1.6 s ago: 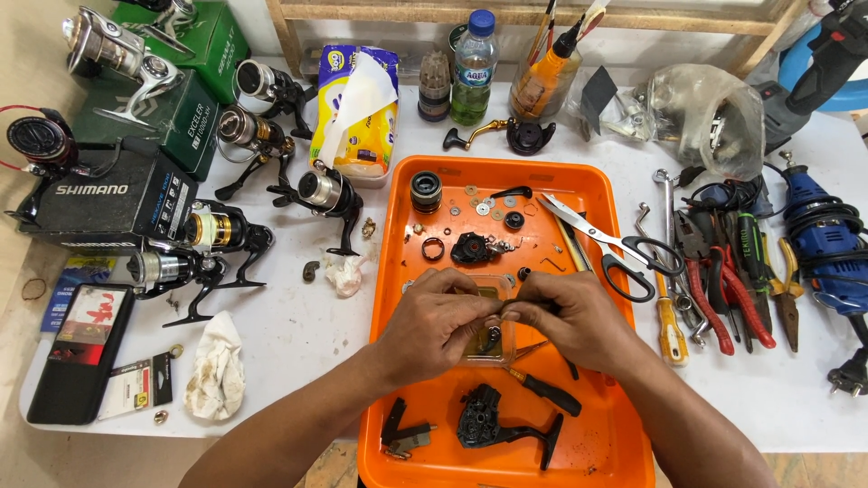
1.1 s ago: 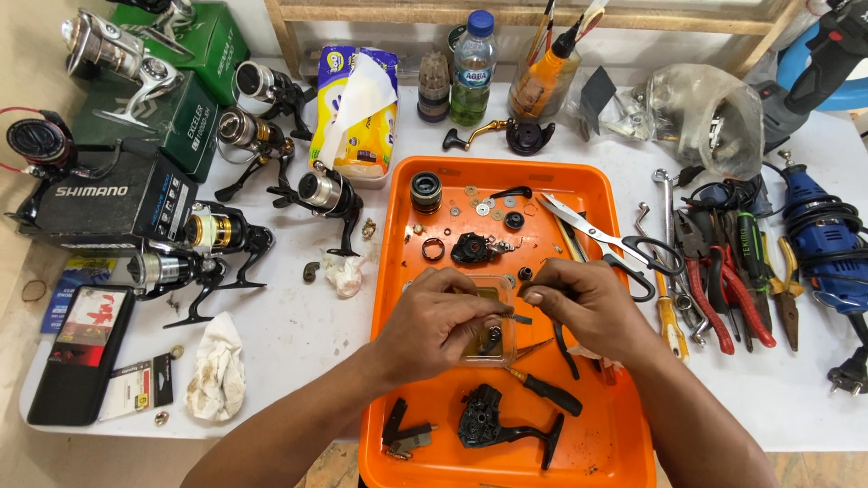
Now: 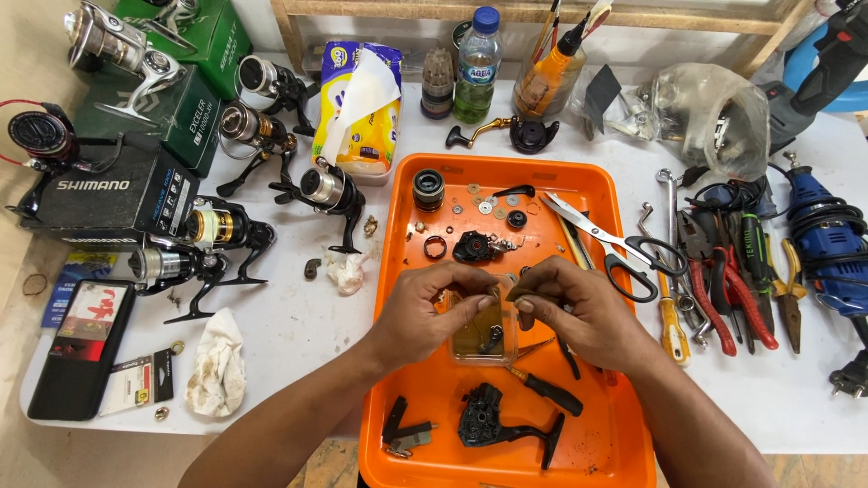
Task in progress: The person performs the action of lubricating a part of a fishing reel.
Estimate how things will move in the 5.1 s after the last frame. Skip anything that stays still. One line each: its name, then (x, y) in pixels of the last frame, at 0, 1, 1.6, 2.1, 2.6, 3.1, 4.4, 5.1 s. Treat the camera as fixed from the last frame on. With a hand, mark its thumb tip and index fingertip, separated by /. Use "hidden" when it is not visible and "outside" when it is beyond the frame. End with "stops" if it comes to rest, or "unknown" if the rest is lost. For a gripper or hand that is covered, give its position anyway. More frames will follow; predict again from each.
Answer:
small folded piece of sandpaper: (515, 294) (501, 308) (505, 302) (499, 309) (516, 290) (501, 309) (518, 283) (499, 307)
small brass reel shaft part: (494, 298) (477, 314) (485, 310) (478, 313) (495, 305) (478, 315) (495, 311) (477, 315)
left hand: (489, 299)/(492, 280) (499, 321)/(502, 314) (500, 312)/(505, 294) (497, 316)/(509, 302) (500, 314)/(507, 290) (500, 317)/(508, 299) stops
right hand: (522, 300)/(511, 290) (506, 303)/(523, 314) (513, 295)/(520, 315) (504, 303)/(523, 324) (525, 287)/(532, 313) (502, 303)/(524, 324) (525, 285)/(546, 313) (503, 308)/(529, 326)

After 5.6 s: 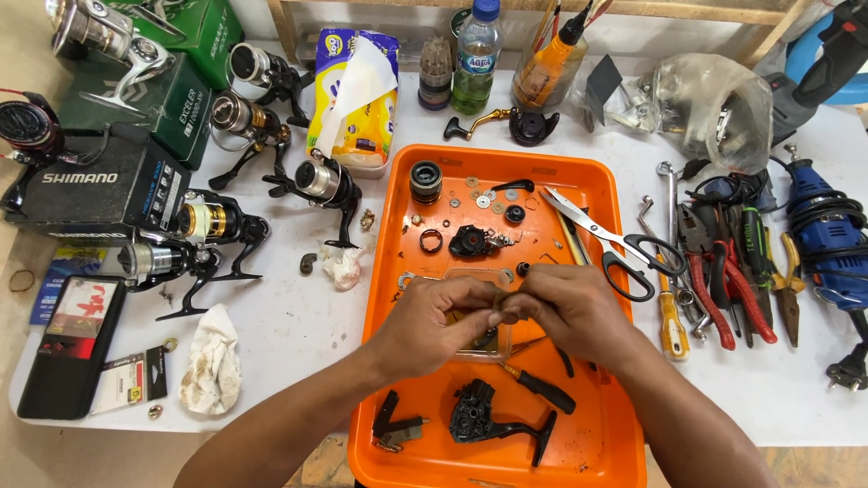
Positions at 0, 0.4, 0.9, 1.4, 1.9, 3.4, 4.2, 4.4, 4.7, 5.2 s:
small folded piece of sandpaper: (499, 301) (498, 297) (515, 286) (496, 303) (497, 302) (506, 297) (494, 302) (492, 303) (503, 297) (505, 296)
small brass reel shaft part: (477, 310) (474, 309) (493, 301) (475, 312) (475, 311) (477, 314) (469, 317) (468, 318) (474, 313) (475, 312)
right hand: (505, 293)/(527, 312) (501, 295)/(528, 310) (520, 283)/(541, 305) (503, 298)/(529, 318) (502, 298)/(528, 316) (512, 294)/(540, 313) (502, 298)/(523, 319) (502, 298)/(522, 321) (511, 290)/(537, 313) (510, 291)/(534, 315)

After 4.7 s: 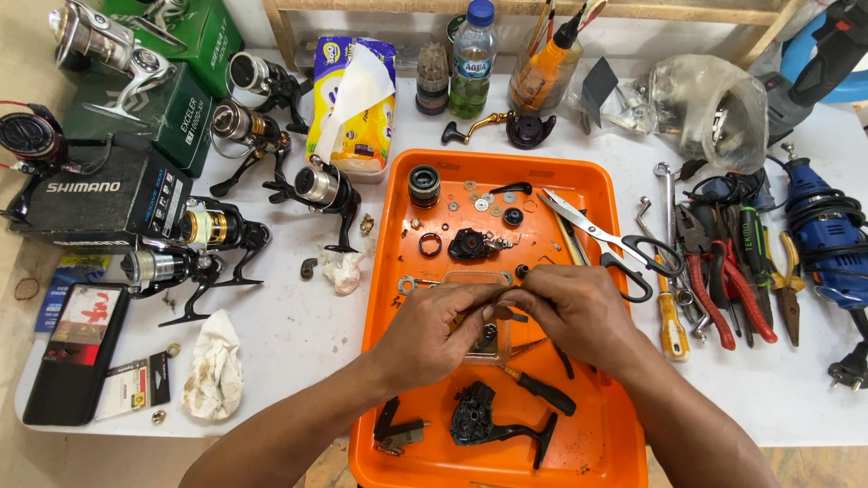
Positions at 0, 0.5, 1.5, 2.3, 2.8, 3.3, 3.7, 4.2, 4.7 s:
small folded piece of sandpaper: (500, 297) (502, 296) hidden (521, 285) (502, 296) (493, 308) (506, 290) (500, 295) (515, 278)
small brass reel shaft part: (472, 313) (473, 312) (465, 317) (495, 301) (492, 309) (473, 313) (491, 301) (488, 310) (495, 305)
right hand: (508, 290)/(535, 313) (507, 291)/(531, 315) (495, 300)/(524, 323) (526, 281)/(537, 314) (503, 288)/(527, 317) (494, 300)/(518, 326) (514, 288)/(537, 317) (502, 290)/(532, 316) (524, 278)/(540, 308)

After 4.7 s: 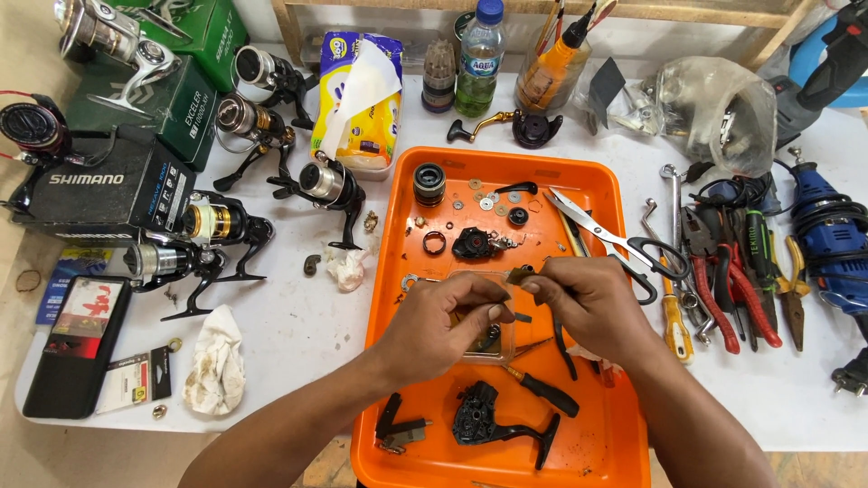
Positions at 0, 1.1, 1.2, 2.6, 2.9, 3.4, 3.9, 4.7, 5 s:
small folded piece of sandpaper: (519, 277) (516, 273) (522, 274) (499, 296) (506, 290) (499, 300) (525, 272) (532, 277) (508, 309)
small brass reel shaft part: (499, 304) (497, 303) (496, 298) (480, 307) (492, 305) (476, 311) (500, 302) (497, 308) (477, 315)
right hand: (528, 277)/(544, 308) (521, 278)/(539, 309) (529, 273)/(547, 308) (504, 291)/(532, 322) (512, 285)/(541, 312) (505, 297)/(531, 326) (535, 271)/(547, 305) (540, 276)/(557, 314) (512, 301)/(529, 336)

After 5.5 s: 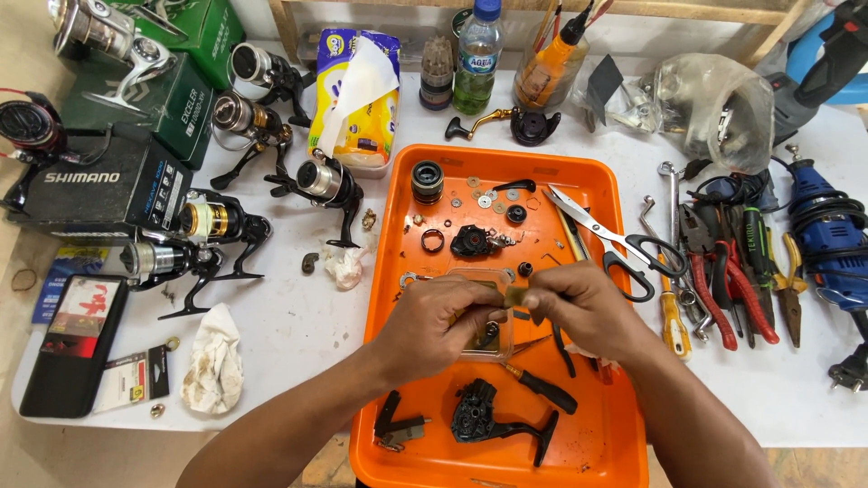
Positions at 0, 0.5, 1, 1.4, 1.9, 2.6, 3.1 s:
small folded piece of sandpaper: (515, 296) (516, 299) (504, 314) (513, 302) (501, 304) (497, 309) (494, 311)
right hand: (522, 296)/(537, 329) (511, 294)/(530, 325) (505, 309)/(525, 333) (525, 296)/(520, 321) (509, 302)/(530, 326) stops

